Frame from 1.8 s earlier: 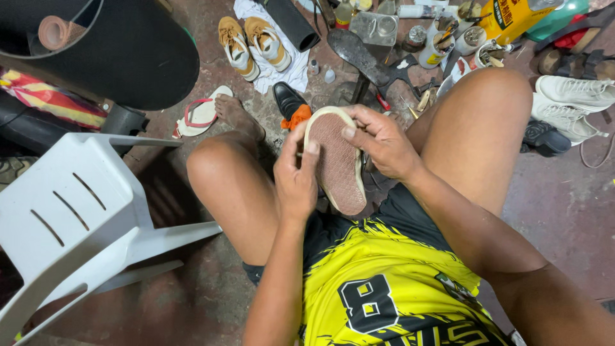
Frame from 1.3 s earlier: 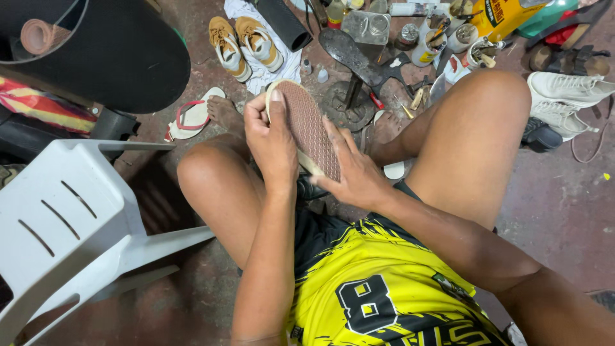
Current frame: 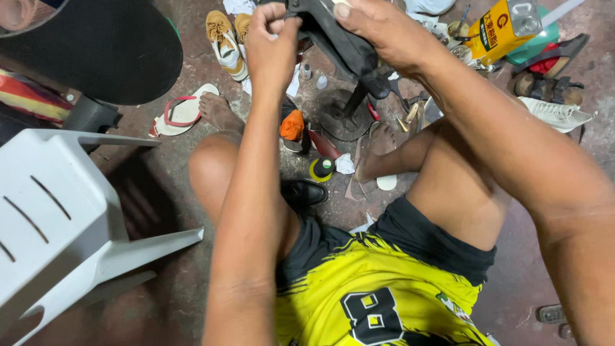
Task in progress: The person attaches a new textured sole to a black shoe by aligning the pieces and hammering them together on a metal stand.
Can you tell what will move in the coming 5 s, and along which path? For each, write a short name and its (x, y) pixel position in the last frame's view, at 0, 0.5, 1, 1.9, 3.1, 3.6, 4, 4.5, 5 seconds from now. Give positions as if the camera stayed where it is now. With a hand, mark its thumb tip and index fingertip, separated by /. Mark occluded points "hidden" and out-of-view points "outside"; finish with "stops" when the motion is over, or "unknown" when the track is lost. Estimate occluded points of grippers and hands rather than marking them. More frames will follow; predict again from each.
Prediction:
black shoe with reddish textured sole: (338, 40) (309, 14) (338, 44) (365, 72) stops
metal cobbler's shoe stand: (353, 104) (341, 84) (345, 101) (360, 96) (346, 112) stops
left hand: (293, 17)/(286, 12) (321, 54)/(327, 57) (344, 81)/(348, 83) (347, 93)/(354, 98) (360, 111)/(363, 111) (331, 117)/(330, 120) (331, 122)/(332, 125) (343, 128)/(346, 127) (350, 126)/(354, 125)
right hand: (342, 16)/(330, 19) (319, 41)/(323, 11) (346, 60)/(351, 34) (385, 72)/(371, 89) (386, 103)/(371, 100) (519, 63)/(499, 55) (538, 149)/(562, 139) (412, 205)/(392, 199) (356, 236)/(353, 225)

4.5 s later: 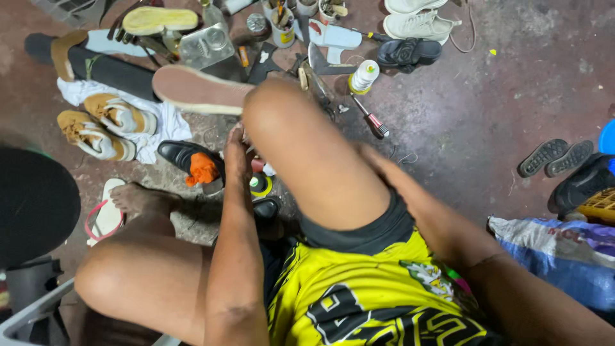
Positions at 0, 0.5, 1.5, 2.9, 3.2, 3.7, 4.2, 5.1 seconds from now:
black shoe with reddish textured sole: (207, 92) (207, 92) (207, 92) (207, 92) (207, 92) (207, 92) (206, 80) (208, 71)
claw hammer with wooden handle: (318, 88) (318, 88) (313, 80) (282, 26) outside (310, 14) (189, 96) (162, 59)
left hand: (240, 128)/(244, 123) (230, 131)/(239, 124) (160, 162)/(132, 169) (153, 131)/(120, 169) (165, 132)/(147, 148) (207, 172)/(206, 163) (168, 92)/(164, 98) (178, 80)/(181, 83)
right hand: (341, 151)/(327, 156) (327, 202)/(321, 194) (321, 95)/(333, 84) (313, 57)/(324, 51) (317, 28)/(323, 29) (358, 46)/(356, 37) (264, 104)/(263, 82) (227, 80)/(232, 79)

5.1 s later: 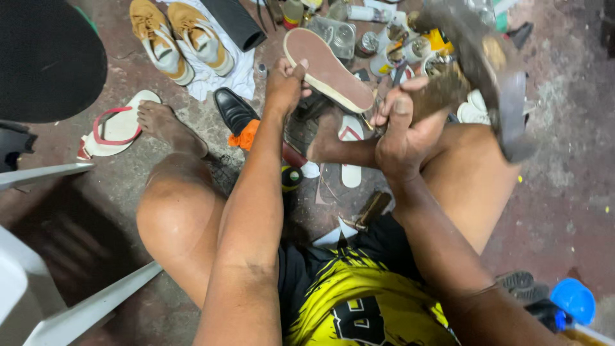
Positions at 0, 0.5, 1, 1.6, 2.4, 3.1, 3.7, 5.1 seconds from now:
black shoe with reddish textured sole: (328, 71) (330, 76) (326, 83) (321, 82) (322, 69) (327, 64) (316, 72) (310, 85)
claw hammer with wooden handle: (450, 86) (450, 94) (453, 62) (476, 55) (345, 112) (352, 109) (364, 93) (494, 107)
left hand: (305, 62)/(301, 65) (306, 68)/(303, 73) (301, 73)/(299, 80) (297, 72)/(294, 81) (297, 62)/(298, 70) (311, 64)/(299, 67) (301, 71)/(291, 79) (297, 76)/(287, 83)
right hand: (396, 110)/(395, 110) (404, 115)/(406, 109) (420, 92)/(414, 88) (429, 82)/(422, 79) (339, 128)/(345, 125) (348, 123)/(350, 116) (360, 113)/(352, 119) (436, 118)/(411, 113)

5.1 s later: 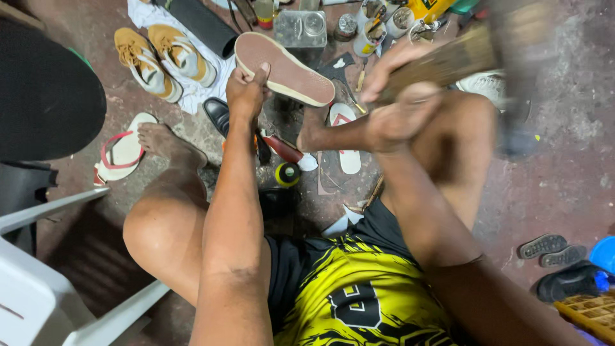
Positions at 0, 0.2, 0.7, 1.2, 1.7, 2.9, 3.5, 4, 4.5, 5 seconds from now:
black shoe with reddish textured sole: (283, 71) (283, 67) (281, 66) (282, 54) (280, 56) (279, 53) (279, 46) (267, 48) (273, 38) (276, 40)
claw hammer with wooden handle: (456, 60) (331, 75) (329, 75) (309, 103) (320, 89) (430, 66) (336, 89) (352, 80) (326, 103) (323, 105)
left hand: (267, 64)/(260, 73) (268, 60)/(255, 75) (264, 51)/(256, 62) (262, 51)/(254, 50) (265, 47)/(256, 50) (285, 64)/(282, 67) (282, 62)/(281, 62) (275, 65)/(279, 72) (285, 53)/(288, 55) (290, 60)/(292, 63)
right hand: (394, 84)/(373, 83) (337, 91)/(331, 110) (335, 95)/(331, 110) (307, 116)/(315, 120) (329, 109)/(328, 123) (382, 98)/(358, 102) (341, 104)/(327, 128) (355, 101)/(331, 120) (313, 119)/(315, 128) (307, 122)/(313, 140)

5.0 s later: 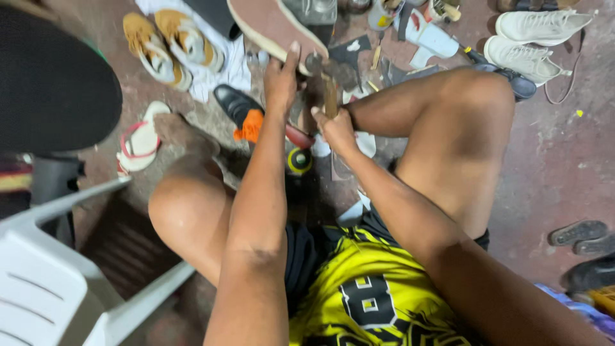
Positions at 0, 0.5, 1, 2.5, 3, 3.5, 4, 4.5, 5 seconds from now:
black shoe with reddish textured sole: (278, 31) (271, 37) (273, 38) (277, 30) (277, 21) (277, 14) (283, 24) (273, 35) (276, 34)
claw hammer with wooden handle: (330, 93) (350, 108) (387, 80) (327, 108) (358, 108) (369, 77) (355, 84) (336, 58) (337, 50)
left hand: (293, 50)/(296, 52) (288, 53)/(294, 58) (287, 54)/(292, 64) (285, 50)/(288, 48) (289, 37)/(294, 36) (283, 38)/(286, 35) (289, 48)/(298, 51) (291, 54)/(296, 56) (296, 65)/(294, 65)
right hand: (314, 112)/(321, 130) (317, 112)/(322, 123) (342, 85)/(345, 98) (314, 120)/(321, 129) (331, 116)/(335, 125) (336, 90)/(338, 101) (328, 99)/(333, 116) (336, 78)/(335, 89) (339, 67)/(336, 84)

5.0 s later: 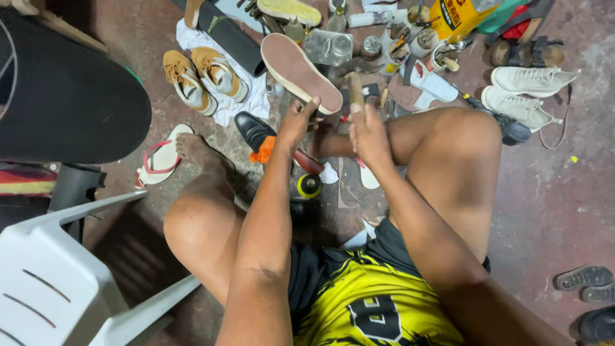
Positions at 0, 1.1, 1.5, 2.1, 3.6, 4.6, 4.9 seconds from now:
black shoe with reddish textured sole: (301, 73) (310, 68) (310, 65) (304, 69) (324, 83) (317, 70) (316, 69)
claw hammer with wooden handle: (356, 92) outside (352, 3) (324, 51) (320, 26) (300, 17) (301, 19)
left hand: (316, 102)/(313, 101) (274, 41)/(274, 34) (273, 50)/(270, 39) (271, 53)/(268, 40) (286, 66)/(282, 63) (296, 61)/(290, 56) (300, 60)/(289, 54)
right hand: (356, 107)/(352, 121) (403, 18)/(377, 31) (358, 33)/(353, 55) (335, 51)/(350, 73) (326, 10)/(331, 39) (311, 12)/(321, 34) (313, 16)/(326, 37)

